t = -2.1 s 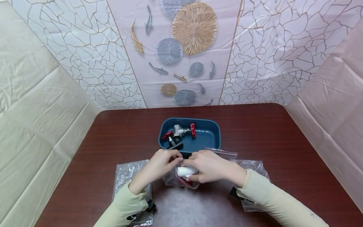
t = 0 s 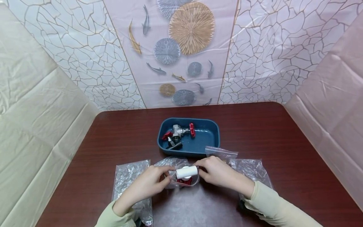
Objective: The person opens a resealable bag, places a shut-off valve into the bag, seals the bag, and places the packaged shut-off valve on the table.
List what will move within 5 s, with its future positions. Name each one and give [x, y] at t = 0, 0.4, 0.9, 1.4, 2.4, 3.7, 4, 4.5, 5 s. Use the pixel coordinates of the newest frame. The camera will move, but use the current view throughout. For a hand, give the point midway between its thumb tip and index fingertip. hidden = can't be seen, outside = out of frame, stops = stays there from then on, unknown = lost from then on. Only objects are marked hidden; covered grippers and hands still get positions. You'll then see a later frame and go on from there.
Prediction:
clear resealable bag: [178, 173] [181, 174] [184, 175] [186, 167] [186, 168] [187, 173] stops
left hand: [179, 173] [179, 171] [180, 170] [180, 159] [180, 157] [180, 165] [178, 162] stops
right hand: [198, 168] [200, 165] [202, 163] [202, 155] [201, 157] [212, 163] [214, 162] [214, 164] [215, 167]

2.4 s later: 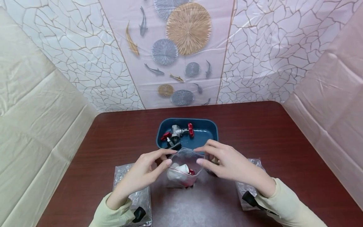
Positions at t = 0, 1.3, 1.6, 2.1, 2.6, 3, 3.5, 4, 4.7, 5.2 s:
clear resealable bag: [184, 168] [186, 173] [186, 172] [186, 172] [186, 172] [185, 172] [182, 176] [181, 176] [184, 174] [185, 174]
left hand: [179, 157] [179, 165] [177, 162] [175, 162] [176, 162] [179, 162] [182, 166] [182, 167] [178, 167] [174, 165]
right hand: [199, 156] [211, 163] [212, 162] [212, 164] [214, 167] [198, 164] [184, 166] [184, 167] [192, 166] [205, 162]

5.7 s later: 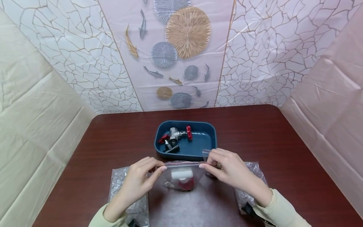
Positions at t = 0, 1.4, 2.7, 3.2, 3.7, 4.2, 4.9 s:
white shut-off valve with red handwheel: [183, 179] [185, 178] [193, 167] stops
clear resealable bag: [183, 177] [185, 180] [191, 169] [181, 169] [193, 167] stops
left hand: [170, 167] [179, 179] [182, 162] [154, 164] [121, 178] [130, 212] [140, 214]
right hand: [209, 167] [190, 174] [200, 156] [178, 166] [158, 171] [144, 204] [155, 203]

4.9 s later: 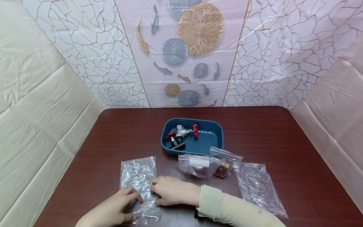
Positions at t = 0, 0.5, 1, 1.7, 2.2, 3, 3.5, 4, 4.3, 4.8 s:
clear resealable bag: [140, 187] [152, 166] [153, 163] [157, 160] [147, 160] [148, 161] [149, 161] [152, 163] [154, 164] [156, 164]
left hand: [145, 208] [163, 185] [164, 178] [163, 156] [150, 143] [150, 147] [150, 148] [155, 150] [157, 151] [159, 151]
right hand: [159, 199] [168, 182] [169, 176] [166, 163] [169, 171] [175, 158] [180, 129] [179, 143] [178, 146] [177, 146]

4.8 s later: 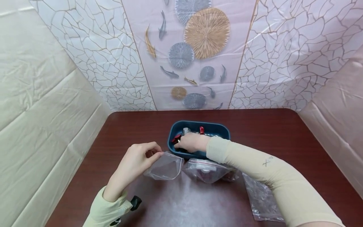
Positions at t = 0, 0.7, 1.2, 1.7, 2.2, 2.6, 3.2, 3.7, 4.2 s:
clear resealable bag: [164, 166] [164, 165] [165, 166] [164, 162] [164, 162] [164, 161] [160, 166] [163, 171] [162, 175]
black shut-off valve with red handwheel: [179, 144] [184, 147] [186, 146] [187, 143] [190, 124] [183, 135] [171, 164] [167, 176] [167, 178]
left hand: [167, 154] [167, 154] [168, 153] [165, 150] [165, 149] [166, 149] [168, 149] [170, 153] [173, 158]
right hand: [184, 149] [191, 148] [190, 149] [189, 142] [191, 125] [185, 136] [176, 163] [174, 173] [175, 177]

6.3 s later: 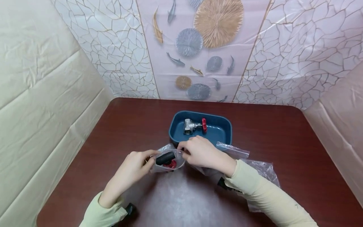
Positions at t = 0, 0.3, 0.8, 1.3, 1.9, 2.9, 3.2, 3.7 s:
clear resealable bag: [168, 159] [168, 158] [167, 151] [169, 151] stops
black shut-off valve with red handwheel: [167, 160] [167, 158] [169, 153] stops
left hand: [161, 155] [159, 148] [159, 137] [163, 147] [155, 150] [154, 149] [155, 146] [156, 145]
right hand: [184, 152] [184, 146] [183, 136] [184, 135] [188, 138] [192, 145] [192, 144] [193, 143]

